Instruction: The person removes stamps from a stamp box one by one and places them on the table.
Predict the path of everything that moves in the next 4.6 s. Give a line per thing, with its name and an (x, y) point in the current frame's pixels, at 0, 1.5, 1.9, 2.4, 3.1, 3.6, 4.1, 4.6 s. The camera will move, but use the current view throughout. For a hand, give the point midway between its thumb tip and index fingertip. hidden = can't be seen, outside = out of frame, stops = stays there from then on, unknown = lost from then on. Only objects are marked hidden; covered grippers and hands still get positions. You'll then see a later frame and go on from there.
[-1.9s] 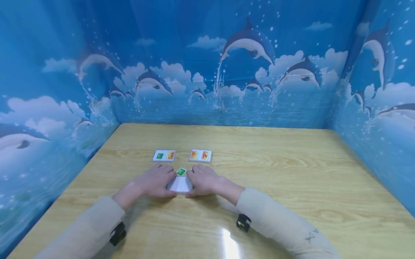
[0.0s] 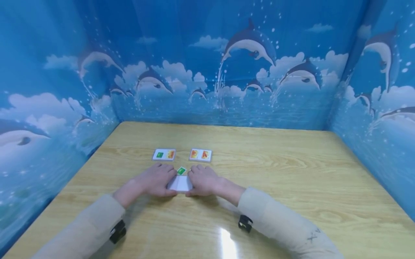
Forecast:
left hand: (177, 184) (179, 181) (182, 167) (189, 154) (194, 150) (195, 153) stops
right hand: (188, 186) (191, 186) (197, 178) (207, 164) (211, 152) (208, 153) stops

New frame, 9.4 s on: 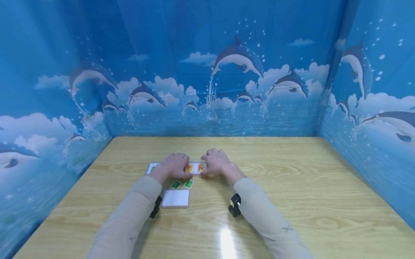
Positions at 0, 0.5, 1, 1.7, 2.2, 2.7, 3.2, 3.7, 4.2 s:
clear plastic box lid: (197, 167) (206, 165) (220, 163) (229, 168) (224, 176) stops
right hand: (200, 167) (210, 165) (223, 163) (233, 169) (229, 176) (227, 178) (226, 179) (220, 170) (219, 167)

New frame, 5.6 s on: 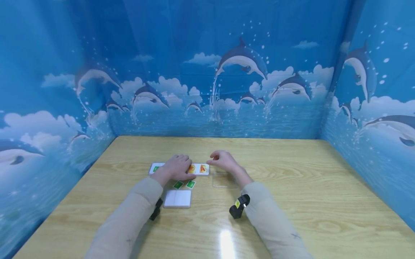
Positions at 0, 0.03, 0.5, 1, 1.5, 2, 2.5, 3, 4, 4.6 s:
red and orange stamp: (203, 169) (203, 169) (203, 169) (203, 169) (204, 168) (204, 167) (205, 166) (206, 163) (216, 158) (218, 159)
right hand: (208, 160) (208, 160) (204, 164) (205, 168) (205, 167) (206, 167) (210, 165) (211, 164) (220, 159) (223, 159)

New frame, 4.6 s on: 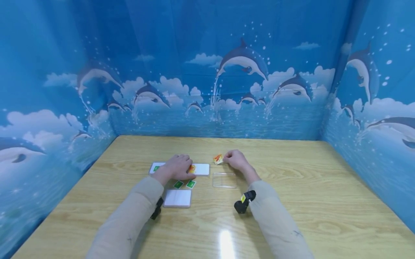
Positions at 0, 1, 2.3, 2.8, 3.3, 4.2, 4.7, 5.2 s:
right hand: (223, 160) (224, 160) (205, 158) (196, 162) (193, 166) (193, 168) (194, 166) (196, 165)

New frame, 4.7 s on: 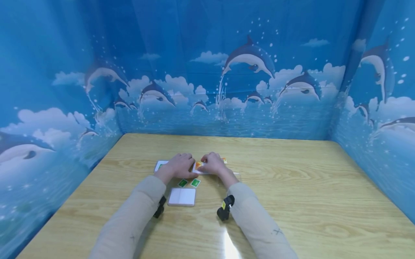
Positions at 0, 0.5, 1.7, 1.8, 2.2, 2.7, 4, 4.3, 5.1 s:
yellow and orange stamp: (199, 165) (199, 165) (200, 164) (201, 164) (203, 159) (204, 155) (205, 156) stops
right hand: (199, 165) (200, 164) (204, 162) (205, 162) (207, 158) (209, 155) (210, 155) (211, 155) (214, 151)

